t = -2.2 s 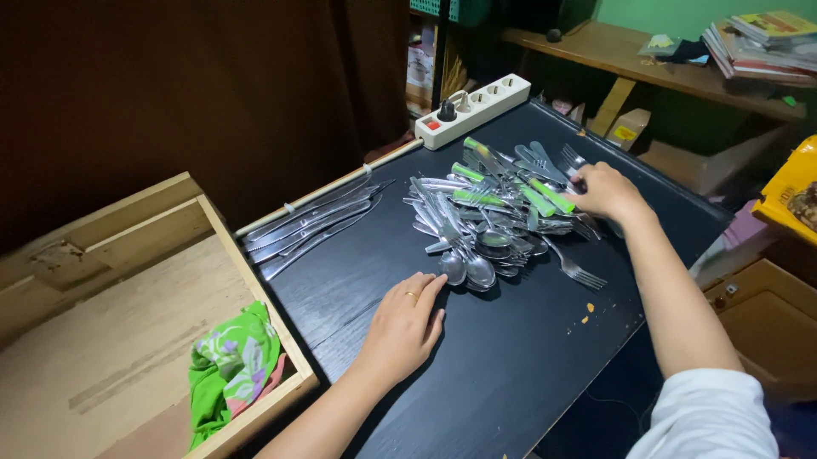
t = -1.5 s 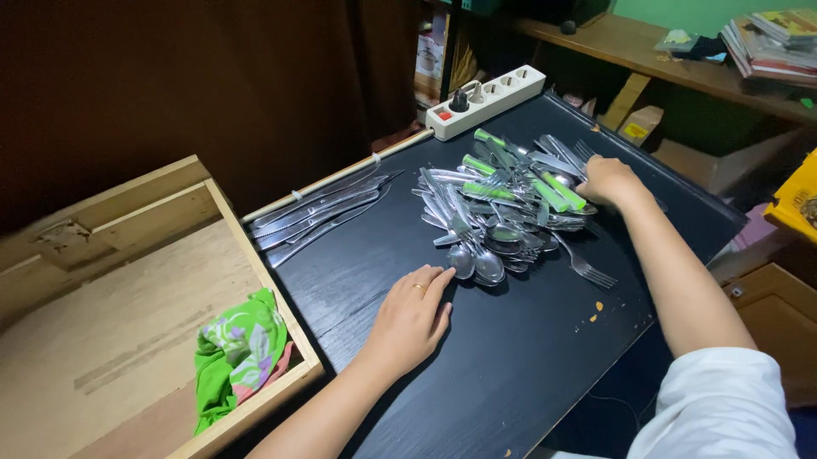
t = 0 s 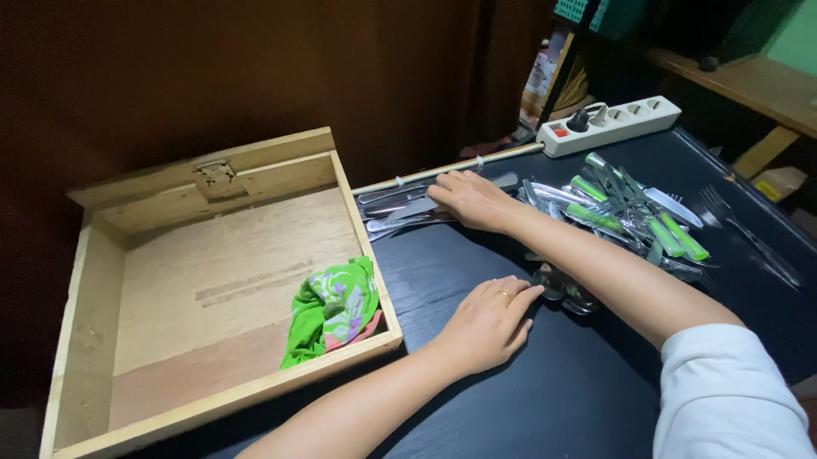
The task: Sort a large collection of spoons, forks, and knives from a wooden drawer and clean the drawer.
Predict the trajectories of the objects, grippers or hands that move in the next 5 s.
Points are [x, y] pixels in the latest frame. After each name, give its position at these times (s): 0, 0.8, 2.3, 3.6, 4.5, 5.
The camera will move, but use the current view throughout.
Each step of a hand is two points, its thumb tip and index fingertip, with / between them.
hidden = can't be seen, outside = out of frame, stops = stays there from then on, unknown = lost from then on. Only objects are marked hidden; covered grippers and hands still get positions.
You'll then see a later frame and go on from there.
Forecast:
pair of green-handled knives: [664, 227] [664, 227] [668, 147] [475, 191] stops
bunch of green-handled knives: [605, 182] [605, 182] [605, 182] [609, 189] [617, 152] [662, 119]
right hand: [440, 208]/[441, 200] [441, 192]/[434, 175] [659, 178]/[673, 157] [615, 191]/[619, 186] [593, 171]/[598, 160] [623, 112]/[624, 103]

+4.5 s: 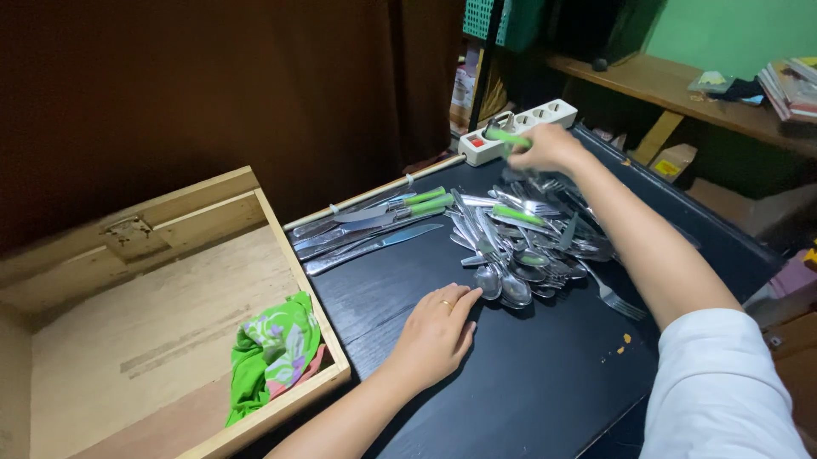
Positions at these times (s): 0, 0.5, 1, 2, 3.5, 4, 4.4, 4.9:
pile of steel spoons and forks: [526, 242] [526, 242] [526, 242] [526, 242] [526, 242] [526, 242] [526, 242] [543, 231]
bunch of green-handled knives: [530, 148] [550, 115] [522, 188] [386, 202] stops
right hand: [516, 168]/[519, 156] [521, 112]/[521, 103] [510, 205]/[507, 185] [373, 213]/[370, 200] [372, 202]/[366, 191] [377, 213]/[370, 205] [380, 200]/[370, 197] [431, 264]/[439, 257]

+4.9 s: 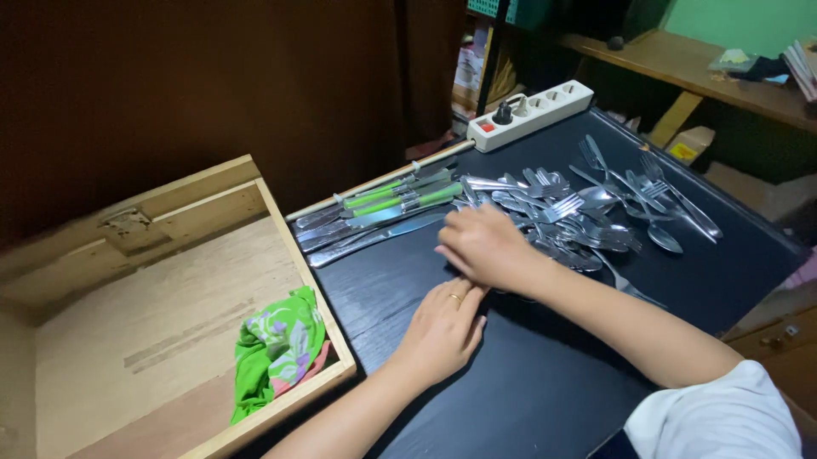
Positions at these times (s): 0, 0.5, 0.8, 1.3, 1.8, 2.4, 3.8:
pile of steel spoons and forks: [559, 223] [576, 217] [597, 208] [615, 206] [571, 219] stops
steel fork: [677, 194] [677, 194] [677, 194] [677, 194] [677, 194] [695, 185] [711, 147]
steel fork: hidden hidden hidden [598, 148] [598, 148] [598, 148] [689, 115]
right hand: [436, 254]/[445, 247] [475, 242]/[476, 231] [497, 227]/[499, 216] [518, 212]/[523, 205] [716, 165]/[720, 166] [693, 199]/[693, 197] [713, 143]/[701, 156]

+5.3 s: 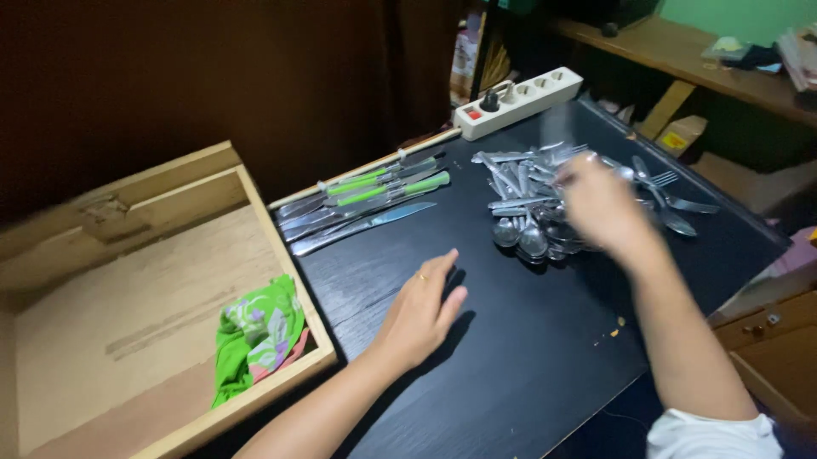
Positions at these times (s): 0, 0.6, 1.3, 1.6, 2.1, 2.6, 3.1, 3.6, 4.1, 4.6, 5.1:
steel fork: [568, 159] [392, 249] [407, 297] [385, 311] [389, 322] stops
steel fork: [558, 134] [460, 244] [424, 286] [405, 302] [405, 318] [419, 312] stops
steel fork: [587, 179] [493, 320] [520, 363] [514, 363] [467, 298] [426, 308] stops
steel spoon: [661, 204] [661, 204] [661, 204] [661, 204] [661, 204] [661, 204] [661, 204] [675, 180] [627, 131] [394, 262] [419, 253]
steel fork: [645, 184] [645, 184] [645, 184] [645, 184] [645, 184] [645, 184] [645, 184] [617, 166] [616, 119] [436, 346] [430, 337]
steel fork: [670, 200] [670, 200] [670, 200] [670, 200] [670, 200] [670, 200] [658, 169] [652, 155] [627, 112] [406, 259] [434, 239]
left hand: [458, 290]/[451, 252] [387, 237]/[398, 235] [432, 332]/[429, 320] [444, 329]/[437, 289] [431, 313]/[410, 275] [438, 315]/[417, 262] [422, 313]/[407, 270] [422, 314]/[405, 271] [414, 296]/[403, 259] [452, 344]/[449, 327] [438, 312]/[423, 281]
right hand: [568, 183]/[561, 179] [477, 261]/[482, 264] [455, 296]/[427, 272] [512, 360]/[501, 331] [487, 293]/[493, 291] [445, 308]/[424, 285] [650, 183]/[667, 155] [653, 180]/[661, 179] [639, 133]/[635, 132] [419, 271]/[416, 263] [432, 246]/[420, 254]

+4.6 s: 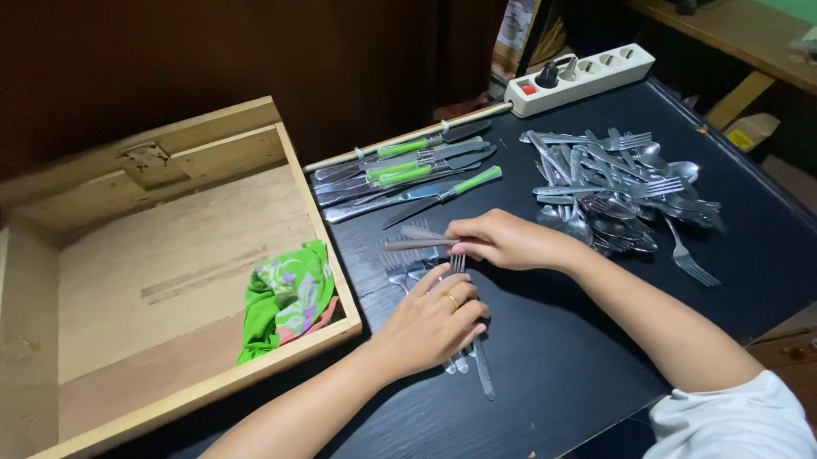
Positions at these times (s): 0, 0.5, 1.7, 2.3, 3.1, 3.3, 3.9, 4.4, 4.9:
pile of steel spoons and forks: [610, 191] [610, 191] [610, 191] [682, 171] [705, 158] stops
steel spoon: [447, 240] [479, 233] [402, 230] [423, 224] [589, 235] [591, 255] [585, 244] stops
steel fork: [449, 238] [484, 221] [468, 307] [468, 307] [468, 307] [468, 307] [468, 307] [468, 307] hidden
steel fork: hidden hidden hidden hidden [642, 143] [678, 122] [590, 141] [460, 300] [459, 332]
left hand: [481, 331]/[481, 314] [475, 297]/[462, 263] [412, 264]/[420, 251] [420, 266]/[432, 253] [528, 226]/[537, 221] [547, 227]/[546, 226] [521, 149]/[530, 162] [438, 219]/[453, 226] [440, 250]/[425, 250]
right hand: [455, 252]/[453, 243] [474, 228]/[459, 234] [507, 212]/[500, 175] [584, 175]/[604, 123] [627, 143]/[620, 135] [662, 119]/[667, 111] [625, 152]/[609, 150] [573, 172]/[577, 154] [597, 154]/[600, 153]

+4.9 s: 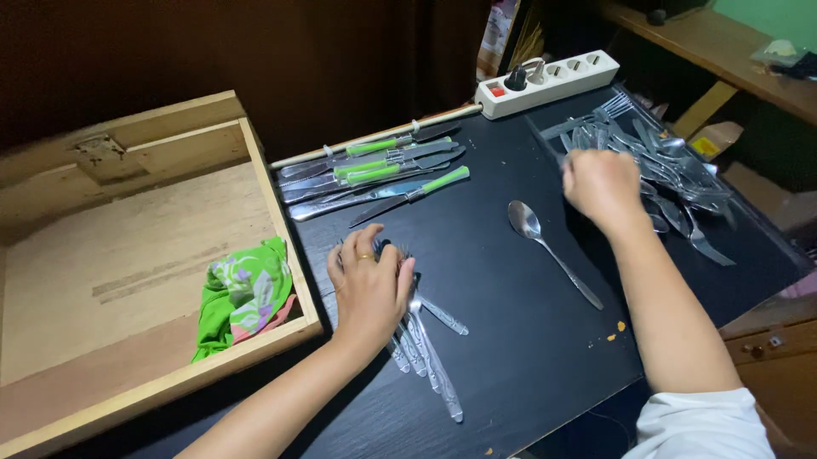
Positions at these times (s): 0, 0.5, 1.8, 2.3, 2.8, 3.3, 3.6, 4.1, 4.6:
steel fork: [428, 347] [443, 336] [440, 347] stops
pair of steel forks: [587, 119] [587, 119] [580, 132] [554, 138] [454, 309] [472, 313] stops
steel spoon: hidden hidden [572, 182] [572, 182] [572, 182] [572, 182] [572, 182] [571, 171] [596, 162]
left hand: [413, 264]/[398, 263] [445, 254]/[436, 245] [484, 299]/[471, 297] [450, 264]/[451, 237] [450, 266]/[428, 223] [460, 292]/[449, 223] [457, 289]/[454, 225] [473, 296]/[468, 291] [469, 296]/[459, 292]
right hand: [570, 169]/[573, 167] [596, 154]/[581, 160] [604, 115]/[622, 121] [587, 78]/[583, 81] [434, 227]/[424, 214] [565, 140]/[566, 136] [587, 176]/[609, 179] [567, 197]/[563, 189] [648, 127]/[651, 98]

